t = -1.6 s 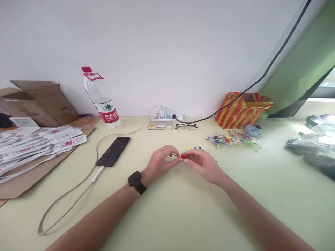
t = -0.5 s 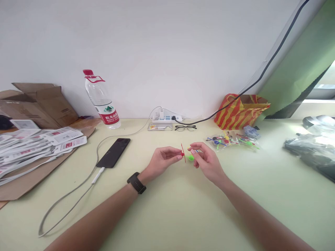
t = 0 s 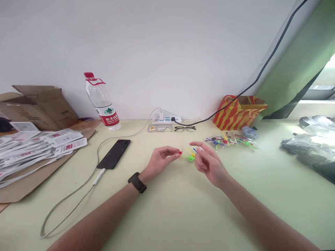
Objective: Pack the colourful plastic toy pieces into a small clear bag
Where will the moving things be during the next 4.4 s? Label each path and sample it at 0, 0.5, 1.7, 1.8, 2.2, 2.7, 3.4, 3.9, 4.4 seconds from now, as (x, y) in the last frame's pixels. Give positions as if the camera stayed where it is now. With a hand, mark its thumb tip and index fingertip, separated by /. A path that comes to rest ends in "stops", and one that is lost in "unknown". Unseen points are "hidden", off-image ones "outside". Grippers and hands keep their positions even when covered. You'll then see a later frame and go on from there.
red plastic arrow spinner: (180, 153) (182, 156) (181, 169) (180, 169) hidden hidden (175, 178) stops
green plastic arrow spinner: (191, 158) (191, 158) (191, 158) (190, 158) (178, 172) stops
small clear plastic bag: hidden hidden hidden hidden hidden (199, 130) (200, 130) (182, 119) (184, 119)
left hand: (181, 156)/(180, 154) (182, 157)/(183, 155) (182, 171)/(184, 170) (182, 170)/(183, 169) (186, 179)/(185, 152) (191, 183)/(187, 158) (178, 150)/(168, 132) (179, 108)/(176, 112) (184, 116)/(180, 117)
right hand: (196, 148)/(190, 145) (186, 157)/(185, 148) (186, 156)/(188, 147) (186, 157)/(184, 154) (183, 164)/(178, 158) (197, 131)/(194, 125) (202, 125)/(205, 120) (188, 109)/(189, 109) (189, 125)/(184, 107)

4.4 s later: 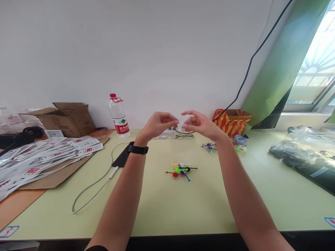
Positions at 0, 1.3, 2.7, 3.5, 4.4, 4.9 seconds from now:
white plastic arrow spinner: (183, 165) (183, 165) (183, 165) (188, 154) (181, 152) (185, 147)
small clear plastic bag: (181, 125) (185, 139) (178, 144) (170, 143) (174, 144) (172, 142)
left hand: (181, 123)/(178, 124) (192, 146)/(188, 148) (175, 137)/(177, 139) (169, 135)/(171, 137) (169, 141)/(176, 139) (165, 139)/(173, 137)
right hand: (184, 129)/(181, 117) (187, 132)/(179, 124) (187, 155)/(183, 150) (192, 148)/(191, 147) (182, 156)/(183, 153) (184, 149)/(184, 147)

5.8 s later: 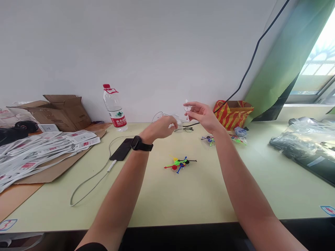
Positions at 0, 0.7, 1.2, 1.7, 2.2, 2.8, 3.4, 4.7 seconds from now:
white plastic arrow spinner: (187, 108) (181, 123) (173, 147) (170, 146) (167, 145) (170, 149) (172, 145) hidden
yellow plastic arrow spinner: (175, 159) (175, 159) (175, 159) (175, 159) (180, 120) (177, 124) (177, 127) (170, 142)
green plastic arrow spinner: (177, 162) (177, 162) (177, 162) (177, 162) (177, 162) (177, 162) (177, 162) (179, 151)
small clear plastic bag: (176, 133) (176, 135) (175, 138) (169, 134) (169, 136) (172, 139) (173, 137) (167, 141)
left hand: (173, 128)/(178, 131) (174, 129)/(179, 132) (172, 129)/(177, 132) (166, 127)/(170, 129) (167, 128)/(172, 130) (172, 129)/(174, 130) (173, 128)/(174, 131) (168, 129)/(172, 130)
right hand: (186, 113)/(184, 107) (182, 124)/(178, 121) (182, 122)/(181, 123) (171, 161)/(169, 157) (182, 117)/(181, 116) (177, 120)/(174, 121) (176, 120)/(174, 124) (183, 149)/(184, 148)

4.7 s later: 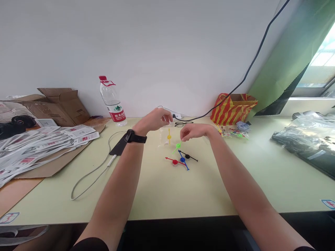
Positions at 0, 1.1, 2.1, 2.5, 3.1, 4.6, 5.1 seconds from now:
yellow plastic arrow spinner: (169, 137) (171, 135) (173, 134) (178, 136) (178, 138) (180, 128) (181, 131)
green plastic arrow spinner: (178, 146) (167, 135) (169, 135) (174, 136) (174, 136) (175, 131) (176, 130)
blue plastic arrow spinner: (183, 160) (183, 160) (190, 108) (187, 114) (183, 122) (179, 132) (182, 136)
black plastic arrow spinner: (187, 156) (187, 156) (192, 112) (181, 119) (187, 122) (176, 124) (178, 129)
small clear plastic bag: (167, 136) (168, 134) (171, 133) (176, 134) (177, 135) (178, 126) (179, 127)
left hand: (167, 123)/(171, 124) (167, 120)/(171, 123) (169, 123)/(169, 125) (172, 125)/(175, 127) (171, 125)/(174, 128) (179, 138)/(182, 133) (183, 136)/(182, 130)
right hand: (183, 143)/(184, 142) (182, 124)/(184, 125) (193, 108)/(197, 108) (181, 116)/(184, 115) (189, 120)/(190, 119) (183, 119)/(181, 118) (180, 115)/(180, 118)

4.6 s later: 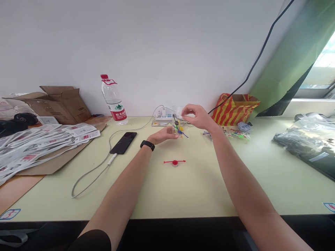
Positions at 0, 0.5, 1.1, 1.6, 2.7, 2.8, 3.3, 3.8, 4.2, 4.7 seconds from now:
red plastic arrow spinner: (175, 162) (175, 162) (175, 163) (176, 125) (185, 134) (186, 136) (183, 136) (185, 134) (185, 132) (184, 130)
blue plastic arrow spinner: (180, 132) (183, 136) (176, 136) (176, 135) (181, 137) (181, 139) (179, 139) (181, 139) (182, 136) (180, 134)
black plastic arrow spinner: (177, 123) (179, 129) hidden hidden (176, 131) (176, 131) (174, 131) (175, 132) (175, 129) (174, 127)
small clear plastic bag: (178, 125) (180, 127) (173, 130) (174, 129) (181, 128) (181, 132) (178, 132) (180, 131) (180, 128) (179, 127)
left hand: (180, 138)/(183, 133) (183, 136)/(183, 130) (180, 134)/(177, 131) (179, 138)/(177, 133) (182, 138)/(179, 137) (182, 137)/(180, 136) (178, 127)/(181, 129) (173, 122)/(175, 119) (171, 117)/(174, 118) (175, 119)/(173, 118)
right hand: (184, 118)/(182, 118) (182, 115)/(181, 118) (175, 172)/(169, 163) (173, 120)/(172, 117) (186, 113)/(185, 113) (184, 123)/(183, 117) (183, 128)/(185, 129) (185, 122)/(187, 121) (189, 116)/(187, 118) (185, 116)/(185, 116)

